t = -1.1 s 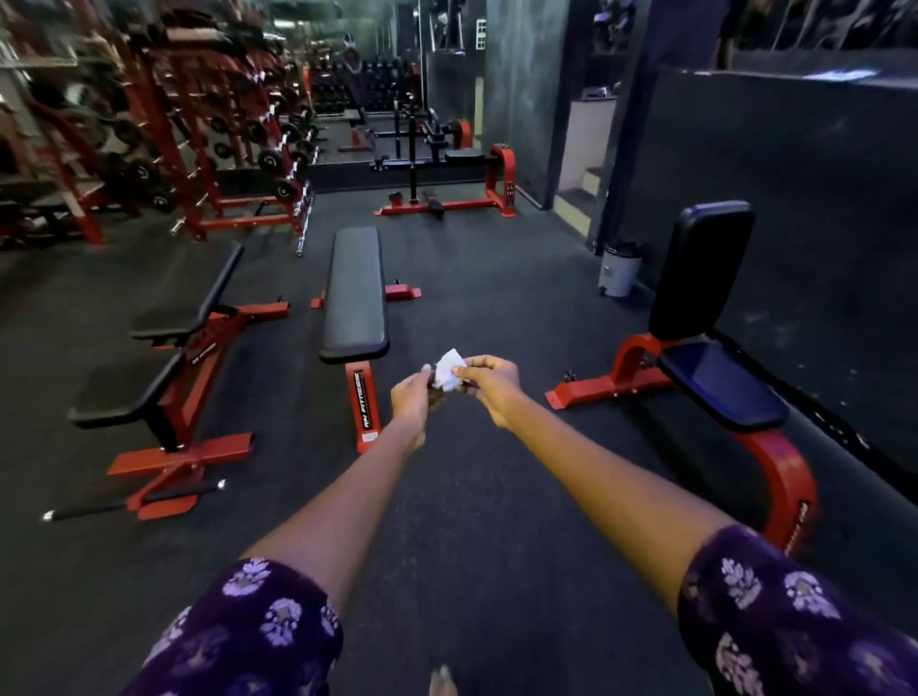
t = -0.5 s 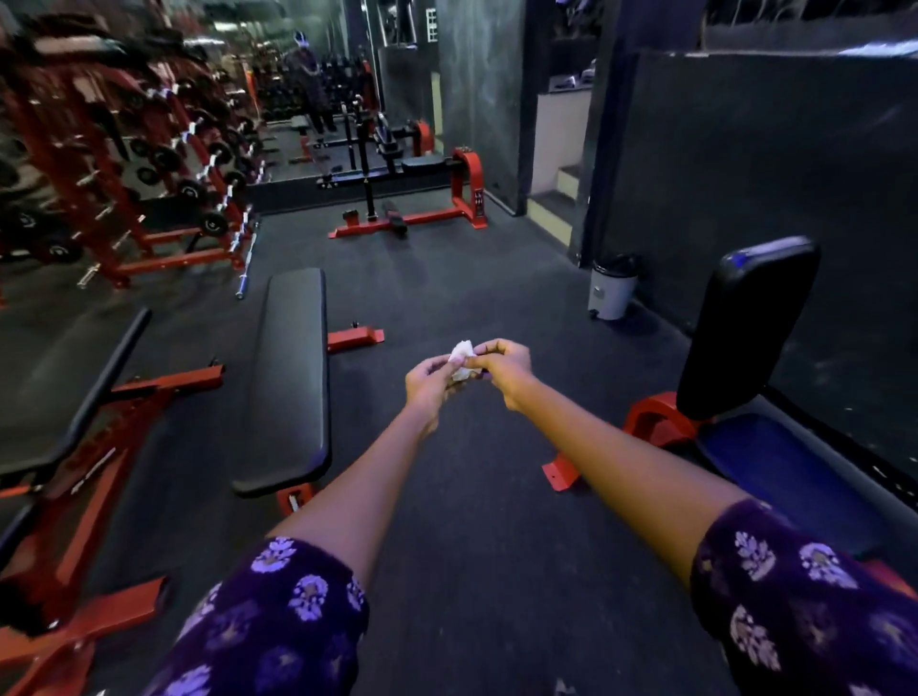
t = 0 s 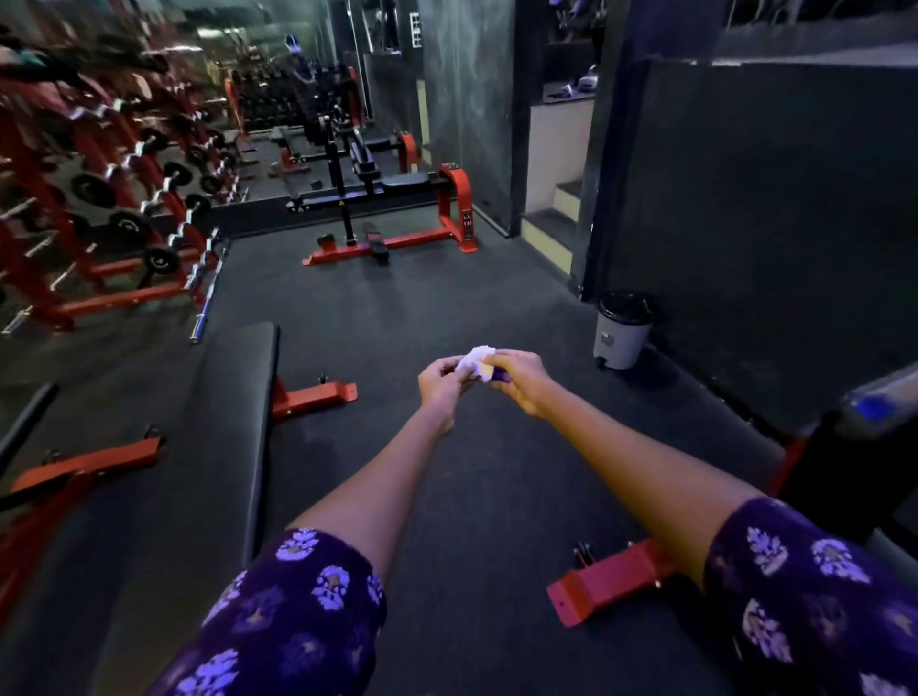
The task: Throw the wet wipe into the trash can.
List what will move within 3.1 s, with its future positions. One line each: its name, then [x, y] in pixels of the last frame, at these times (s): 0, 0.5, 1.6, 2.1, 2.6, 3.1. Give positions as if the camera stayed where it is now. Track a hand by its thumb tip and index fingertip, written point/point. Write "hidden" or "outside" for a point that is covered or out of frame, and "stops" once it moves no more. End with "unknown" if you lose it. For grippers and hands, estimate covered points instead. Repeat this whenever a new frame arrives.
crumpled white wet wipe: [478, 363] [511, 240] [607, 202] [621, 204] [629, 204] [634, 215]
left hand: [472, 372]/[472, 365] [507, 248]/[504, 242] [599, 206]/[602, 205] [615, 207]/[616, 201] [625, 207]/[625, 201] [628, 220]/[629, 213]
right hand: [481, 364]/[480, 358] [512, 244]/[518, 238] [607, 204]/[611, 197] [619, 206]/[625, 207] [628, 207]/[634, 205] [633, 218]/[636, 212]

